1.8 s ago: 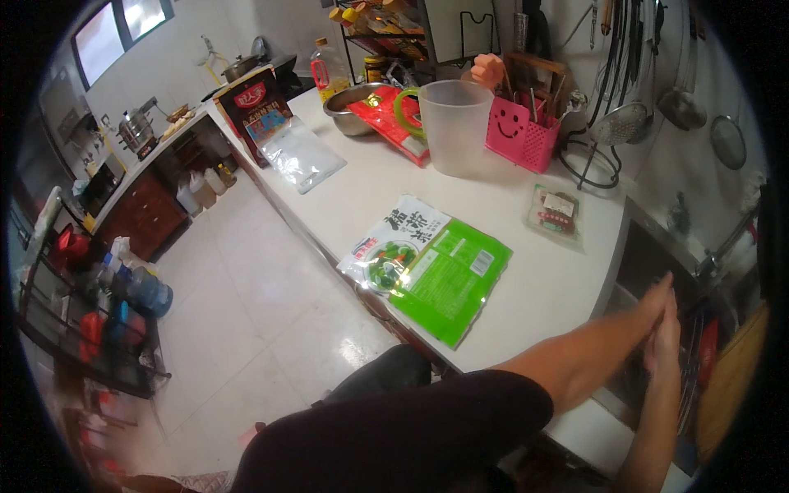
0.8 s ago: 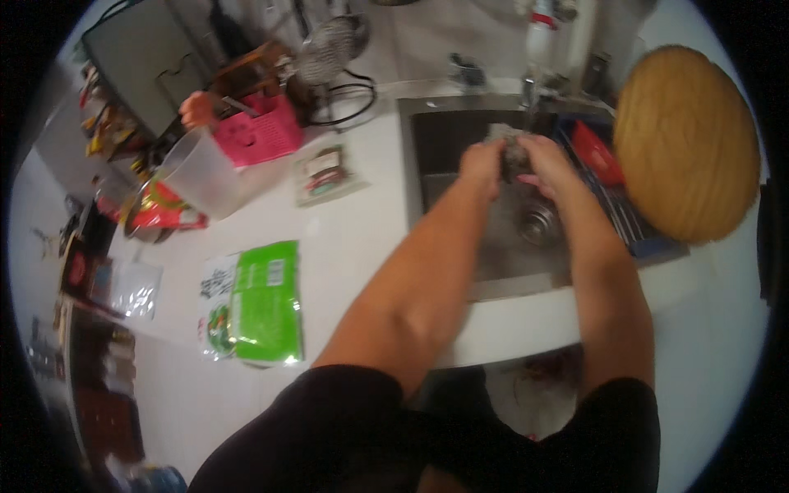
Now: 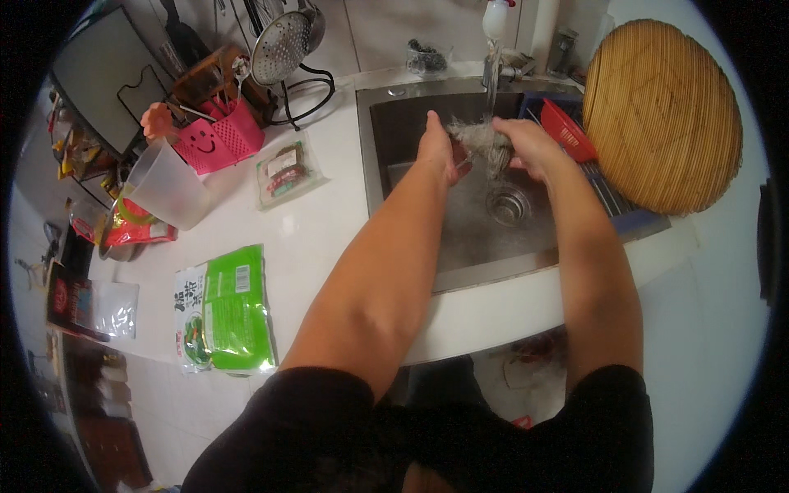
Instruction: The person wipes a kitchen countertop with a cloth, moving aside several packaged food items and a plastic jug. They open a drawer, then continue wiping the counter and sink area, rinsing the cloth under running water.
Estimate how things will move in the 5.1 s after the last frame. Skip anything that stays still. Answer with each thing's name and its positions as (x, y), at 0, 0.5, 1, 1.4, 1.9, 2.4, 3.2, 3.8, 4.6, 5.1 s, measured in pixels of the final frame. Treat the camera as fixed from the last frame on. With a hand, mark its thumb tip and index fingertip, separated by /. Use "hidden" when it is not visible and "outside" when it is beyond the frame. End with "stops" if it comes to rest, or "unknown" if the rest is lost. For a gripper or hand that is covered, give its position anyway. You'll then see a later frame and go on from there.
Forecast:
gray dishcloth: (483, 144) (481, 171) (503, 141) (499, 144) (472, 156) (480, 145) (493, 160) (445, 137) (484, 148) (471, 159)
left hand: (434, 114)/(458, 132) (477, 118)/(498, 133) (500, 140)/(485, 157) (461, 121)/(454, 124) (451, 117)/(475, 129) (447, 132)/(445, 133) (489, 134)/(504, 139) (401, 105)/(436, 127) (462, 134)/(468, 141) (467, 131)/(470, 137)
right hand: (492, 118)/(487, 131) (465, 124)/(476, 126) (505, 97)/(500, 110) (497, 128)/(502, 126) (483, 130)/(481, 135) (488, 125)/(485, 127) (479, 113)/(467, 139) (436, 140)/(433, 126) (492, 126)/(485, 118) (456, 129)/(453, 139)

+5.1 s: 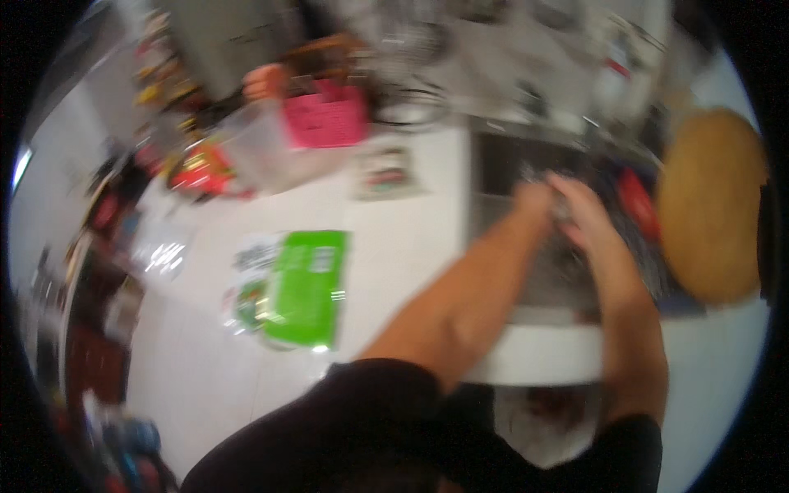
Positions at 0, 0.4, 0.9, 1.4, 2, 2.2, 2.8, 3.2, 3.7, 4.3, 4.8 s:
gray dishcloth: (558, 207) hidden hidden hidden hidden hidden (574, 205) (567, 194) (557, 180) (578, 179) (576, 210)
left hand: (561, 179)/(561, 186) (544, 152)/(552, 163) (553, 146)/(557, 161) (571, 153)/(554, 174) (570, 160)/(570, 167) (568, 160)/(569, 162) (569, 170)/(580, 174) (558, 152)/(591, 179) (548, 157)/(556, 186) (550, 173)/(550, 192) (576, 175)/(591, 189)
right hand: (554, 176)/(548, 183) (565, 173)/(552, 176) (569, 166)/(551, 169) (574, 175)/(568, 165) (613, 169)/(599, 168) (606, 163)/(600, 162) (580, 181)/(567, 176) (568, 168)/(556, 165) (565, 165)/(562, 182) (599, 163)/(594, 160) (581, 169)/(569, 170)

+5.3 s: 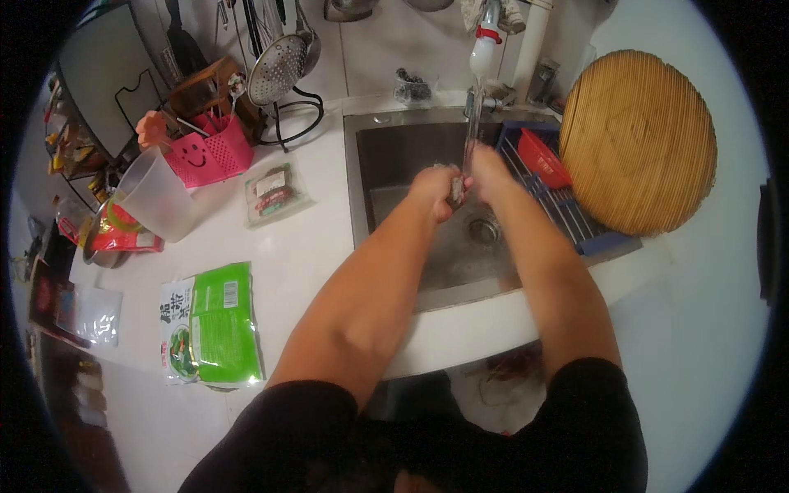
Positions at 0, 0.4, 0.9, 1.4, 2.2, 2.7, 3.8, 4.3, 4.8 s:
gray dishcloth: (455, 186) hidden hidden hidden (447, 176) (464, 174) (445, 201) (478, 187) (425, 181)
left hand: (456, 164)/(459, 165) (460, 152)/(464, 167) (446, 133)/(462, 150) (463, 150)/(408, 153) (424, 174)/(415, 173) (485, 213)/(475, 180) (451, 180)/(460, 192) (461, 190)/(459, 196) (388, 160)/(412, 156)
right hand: (474, 139)/(468, 148) (511, 99)/(507, 100) (454, 143)/(438, 155) (455, 149)/(447, 163) (457, 170)/(460, 158) (469, 151)/(459, 143) (444, 176)/(435, 162) (467, 158)/(462, 154) (454, 205)/(446, 194)

